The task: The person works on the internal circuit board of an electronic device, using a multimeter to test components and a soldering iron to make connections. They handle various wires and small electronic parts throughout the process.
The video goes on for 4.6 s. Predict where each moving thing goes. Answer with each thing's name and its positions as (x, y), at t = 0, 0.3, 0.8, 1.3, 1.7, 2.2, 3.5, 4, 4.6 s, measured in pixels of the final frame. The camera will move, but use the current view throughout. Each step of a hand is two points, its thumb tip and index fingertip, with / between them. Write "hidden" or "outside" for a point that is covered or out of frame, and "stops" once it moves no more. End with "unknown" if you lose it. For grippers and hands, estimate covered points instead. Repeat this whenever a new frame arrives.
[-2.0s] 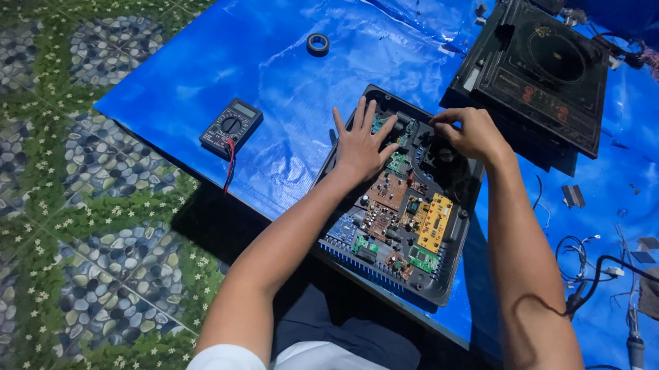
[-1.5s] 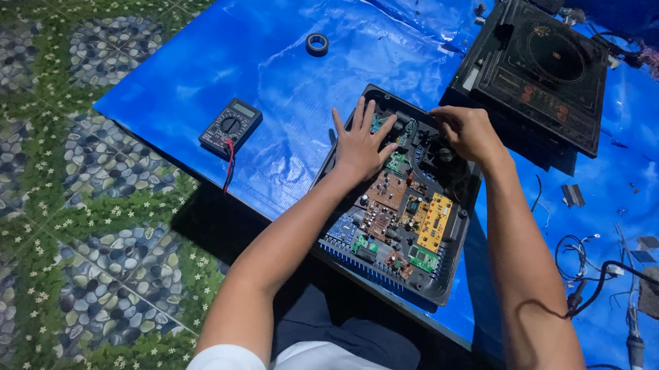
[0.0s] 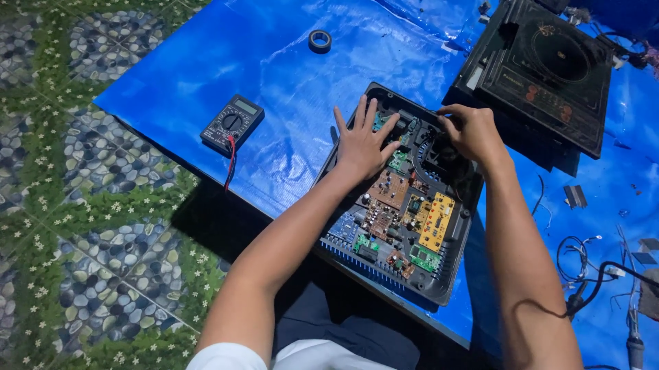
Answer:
thin black wire: (541, 193) (541, 193) (541, 193) (541, 193) (541, 193) (541, 193) (541, 193) (541, 193) (540, 209)
right hand: (447, 121)/(440, 111) (449, 135)/(443, 121) (453, 132)/(444, 118) (448, 130)/(441, 118) (445, 132)/(442, 123) (431, 117)/(435, 99) (424, 124)/(426, 111) (473, 123)/(475, 106) (529, 224)/(527, 223)

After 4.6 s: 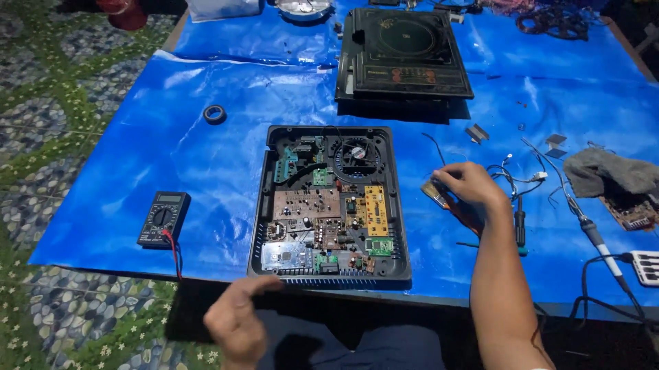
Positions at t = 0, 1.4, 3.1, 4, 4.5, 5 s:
thin black wire: (442, 158) (455, 307) outside (384, 304) (384, 314) (372, 306)
left hand: (244, 288)/(276, 281) (417, 343)/(411, 346) outside (326, 331)/(330, 348) (372, 349)/(385, 363) (358, 345)/(365, 352)
right hand: (437, 175)/(439, 175) (521, 238)/(520, 238) (452, 206)/(454, 185) (441, 302)/(435, 296) (377, 273)/(379, 255) (376, 277)/(358, 253)

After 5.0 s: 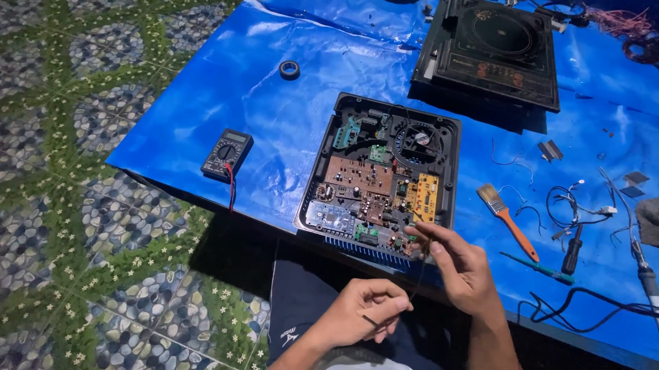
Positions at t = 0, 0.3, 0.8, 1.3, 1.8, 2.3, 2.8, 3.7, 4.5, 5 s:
thin black wire: (420, 275) (407, 251) (376, 237) (388, 237) (398, 132) (384, 115) (381, 119) (384, 123) stops
left hand: (403, 304)/(407, 312) (374, 277)/(377, 294) (371, 270)/(351, 254) (360, 260)/(355, 255) (383, 158)/(371, 172) (354, 128)/(348, 142) (352, 131)/(342, 143) (355, 138)/(344, 150) stops
right hand: (433, 249)/(421, 223) (441, 229)/(437, 213) (420, 247)/(409, 230) (422, 237)/(413, 221) (420, 139)/(416, 133) (410, 126)/(407, 117) (408, 133)/(405, 122) (413, 136)/(406, 126) stops

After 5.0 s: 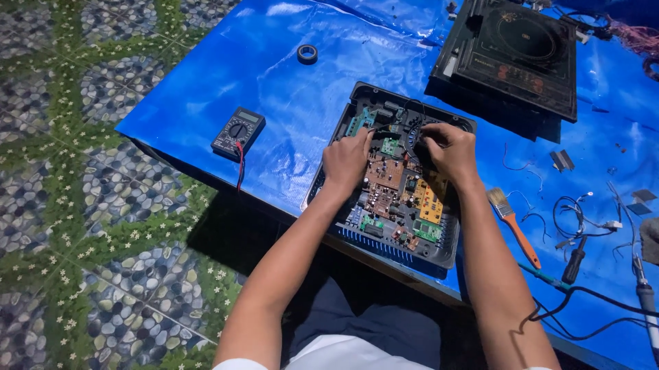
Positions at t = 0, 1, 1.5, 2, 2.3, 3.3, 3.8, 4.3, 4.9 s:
right hand: (428, 140)/(424, 128) (428, 138)/(424, 128) (430, 140)/(424, 129) (428, 139)/(423, 130) (425, 142)/(420, 133) (415, 148)/(415, 125) (416, 148)/(414, 119) (420, 152)/(413, 121) (419, 153)/(412, 122)

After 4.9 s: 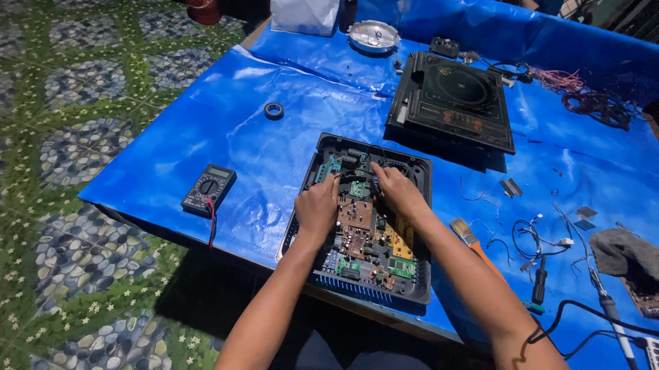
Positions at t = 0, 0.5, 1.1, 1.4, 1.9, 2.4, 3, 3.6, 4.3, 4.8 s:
thin black wire: (358, 171) (359, 170) (351, 179) (354, 180) (362, 176) (358, 183) (372, 183) (371, 180) stops
left hand: (337, 179)/(329, 190) (337, 179)/(330, 190) (344, 187)/(335, 195) (346, 192)/(337, 196) (338, 200)/(338, 199) (339, 202)/(345, 196) (293, 191)/(292, 197) (318, 219)/(316, 202) (323, 223)/(320, 216) (322, 223)/(318, 223)
right hand: (384, 191)/(375, 163) (384, 191)/(376, 169) (361, 186)/(354, 179) (364, 181)/(359, 176) (375, 177)/(369, 174) (362, 192)/(358, 187) (377, 194)/(374, 188) stops

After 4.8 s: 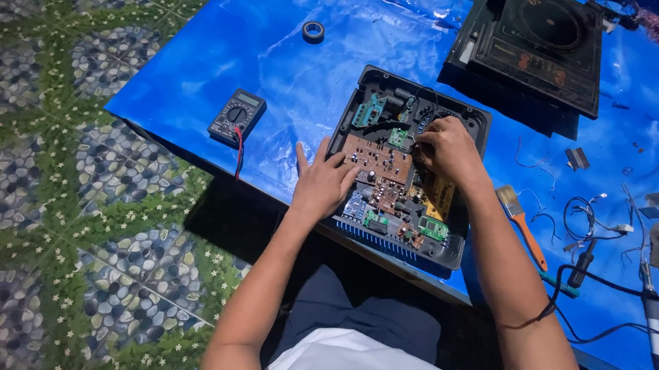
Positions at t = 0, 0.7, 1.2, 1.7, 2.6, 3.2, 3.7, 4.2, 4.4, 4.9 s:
left hand: (359, 170)/(352, 169) (359, 169)/(353, 170) (359, 170)/(352, 170) (359, 170)/(351, 171) (361, 171)/(352, 171) (361, 171)/(353, 171) (361, 167)/(354, 160) (324, 168)/(330, 157) (281, 181)/(301, 183) (253, 214)/(266, 234)
right hand: (422, 149)/(421, 142) (416, 145)/(414, 139) (414, 145)/(412, 140) (412, 149)/(413, 140) (414, 154)/(414, 148) (413, 154)/(412, 149) (417, 156)/(417, 137) (439, 157)/(444, 132) (466, 149)/(477, 128) (559, 175)/(571, 162)

